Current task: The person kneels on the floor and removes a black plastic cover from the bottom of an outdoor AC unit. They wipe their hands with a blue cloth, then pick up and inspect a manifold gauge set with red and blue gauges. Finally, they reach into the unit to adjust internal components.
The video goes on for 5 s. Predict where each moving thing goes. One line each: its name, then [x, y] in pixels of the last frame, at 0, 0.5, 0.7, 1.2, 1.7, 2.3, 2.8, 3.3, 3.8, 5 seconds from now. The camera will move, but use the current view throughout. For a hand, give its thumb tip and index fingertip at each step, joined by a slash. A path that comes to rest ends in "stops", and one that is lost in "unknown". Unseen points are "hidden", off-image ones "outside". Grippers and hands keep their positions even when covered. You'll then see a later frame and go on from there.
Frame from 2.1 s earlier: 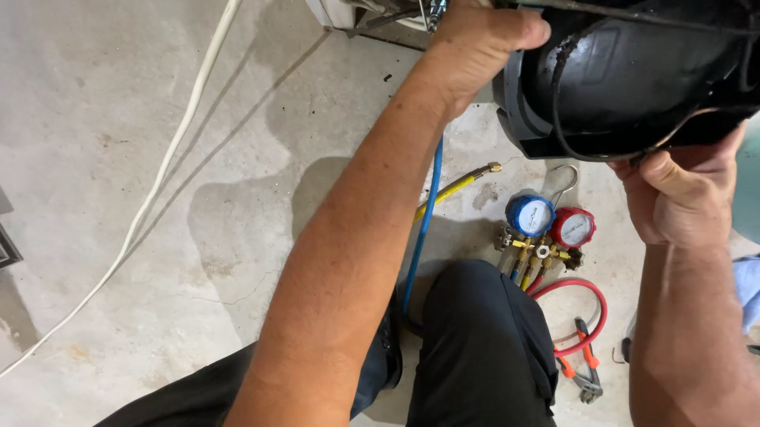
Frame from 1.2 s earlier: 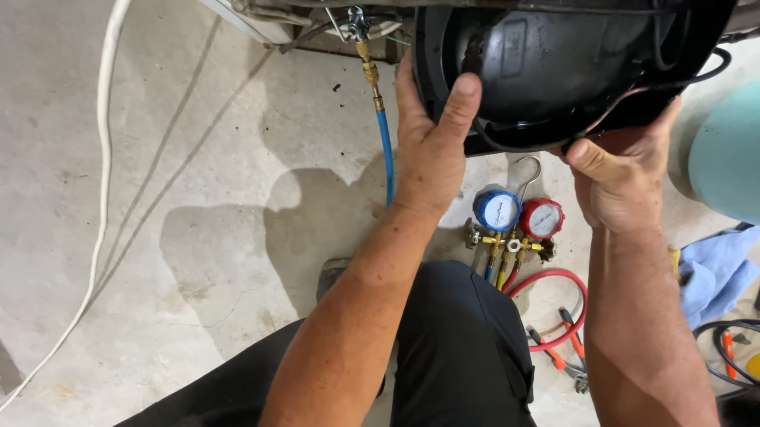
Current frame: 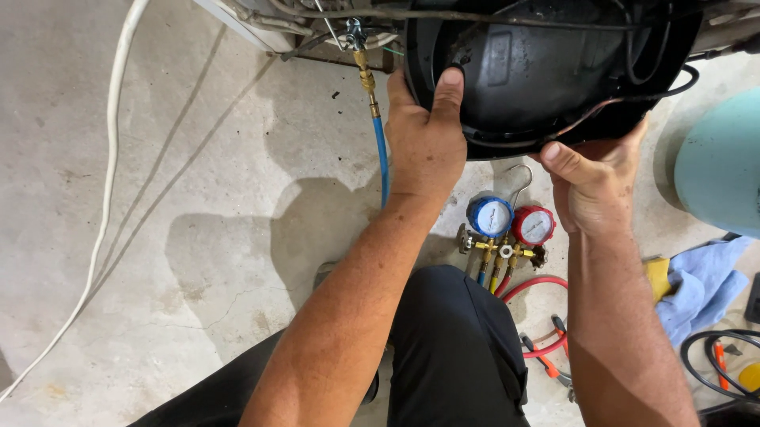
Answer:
black plastic tray cover: [546, 69] [548, 68] [552, 68] [562, 69] [569, 74] [558, 78] [550, 83] [559, 66] [554, 74] [542, 88]
left hand: [449, 72]/[431, 60] [454, 71]/[432, 64] [456, 71]/[434, 72] [454, 75]/[446, 80] [455, 77]/[460, 84] [451, 89]/[451, 96] [450, 96]/[454, 107] [455, 64]/[461, 93] [458, 75]/[462, 108] [448, 72]/[475, 99]
right hand: [541, 150]/[610, 87] [549, 155]/[619, 78] [557, 152]/[637, 60] [586, 148]/[662, 38] [592, 146]/[655, 54] [586, 113]/[646, 40] [565, 98]/outside [577, 74]/[638, 45] [570, 75]/outside [572, 80]/[616, 34]

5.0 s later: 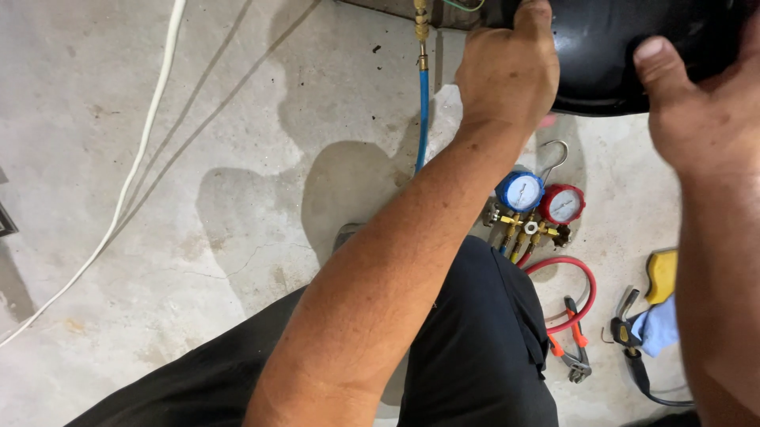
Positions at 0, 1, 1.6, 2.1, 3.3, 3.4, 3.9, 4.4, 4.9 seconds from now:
black plastic tray cover: [623, 36] [650, 27] [645, 21] [634, 17] [637, 6] [638, 3] outside outside outside
left hand: [536, 3]/[551, 42] outside/[545, 31] outside/[539, 26] outside [577, 23]/outside [577, 12]/outside outside outside outside
right hand: [650, 35]/outside outside/[731, 22] outside outside [657, 44]/[726, 2] [659, 30]/[725, 2] outside [665, 18]/outside outside/[741, 26]

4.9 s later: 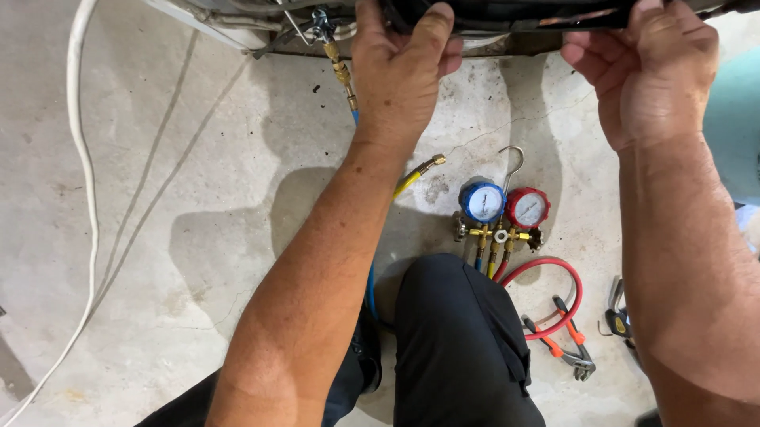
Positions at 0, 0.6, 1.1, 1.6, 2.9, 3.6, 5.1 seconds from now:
black plastic tray cover: [522, 12] [519, 18] [514, 16] [504, 8] [513, 5] [508, 1] [500, 3]
left hand: [440, 9]/outside outside [427, 5]/outside [428, 13]/outside [443, 17]/outside [402, 20]/outside [370, 6]/[374, 1]
right hand: outside/[634, 30] [608, 13]/[616, 13] outside/[603, 1] [528, 23]/[544, 21] [564, 44]/[573, 32] outside/[671, 14] [588, 27]/outside

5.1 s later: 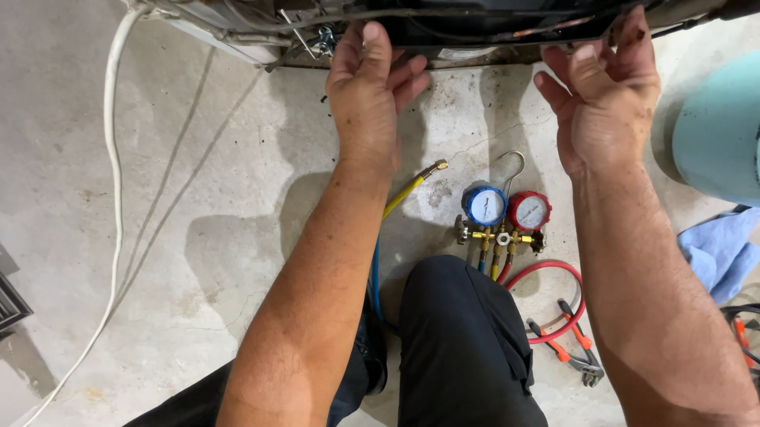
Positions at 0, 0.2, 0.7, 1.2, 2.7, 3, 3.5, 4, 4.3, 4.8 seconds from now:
blue cloth: [720, 251] [720, 251] [720, 251] [720, 251] [728, 388] outside outside outside outside outside
left hand: [373, 27]/[377, 22] [346, 48]/[368, 52] [432, 131]/[445, 145] [565, 236]/[560, 244] outside/[705, 376] outside outside outside outside outside
right hand: [576, 40]/outside [652, 65]/[609, 54] [707, 200]/[609, 171] [708, 391]/[693, 348] outside outside outside unknown

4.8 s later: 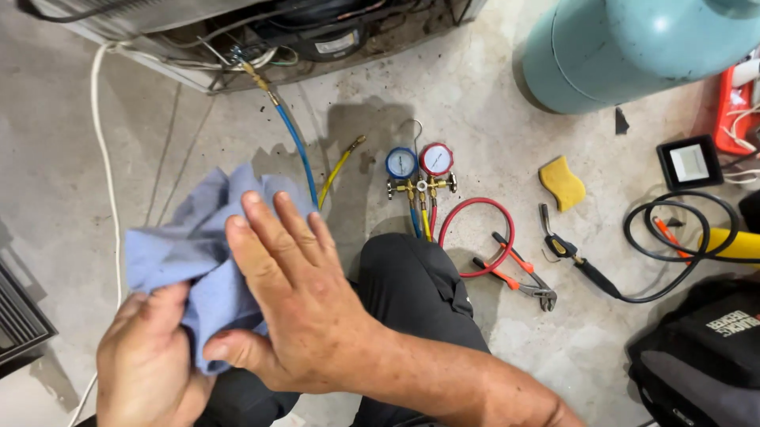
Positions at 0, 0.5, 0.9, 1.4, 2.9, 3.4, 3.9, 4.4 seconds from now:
blue cloth: [208, 255] [253, 244] [236, 219] [206, 215] [158, 294] [172, 293] [134, 320] [103, 354]
left hand: [185, 276]/[187, 277] [231, 311]/[221, 302] [215, 274]/[198, 248] [202, 281]/[187, 273] [170, 236]/[193, 211] [134, 230]/[172, 190] [161, 288]/[169, 256] [208, 310]/[235, 265]
right hand: [214, 355]/[237, 227] [231, 308]/[241, 220] [213, 296]/[210, 231] [232, 266]/[220, 244] [253, 309]/[259, 186] [318, 291]/[293, 164] [268, 305]/[251, 208] [160, 346]/[143, 272]

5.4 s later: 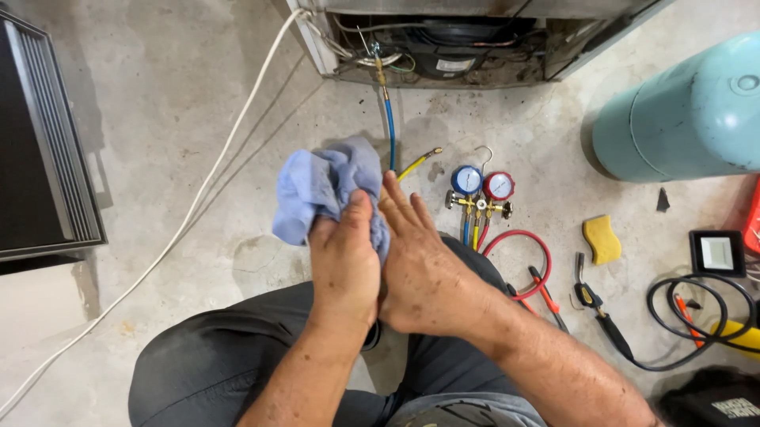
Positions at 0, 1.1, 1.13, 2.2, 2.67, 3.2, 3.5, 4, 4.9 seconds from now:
blue cloth: [332, 192] [346, 156] [347, 156] [389, 191] [419, 188] [486, 180] [584, 187] stops
left hand: [361, 193]/[356, 171] [389, 152]/[401, 173] [393, 154]/[404, 175] [424, 177]/[419, 183] [472, 158]/[466, 186] [505, 210]/[489, 191] [481, 184]/[482, 150] [407, 112]/[417, 104] [383, 168]/[397, 183]
right hand: [372, 290]/[354, 188] [452, 301]/[437, 169] [462, 288]/[446, 163] [434, 207]/[451, 206] [471, 196]/[446, 183] [547, 167]/[545, 180] [616, 170]/[612, 186] [562, 190]/[591, 187] [470, 221]/[473, 216]

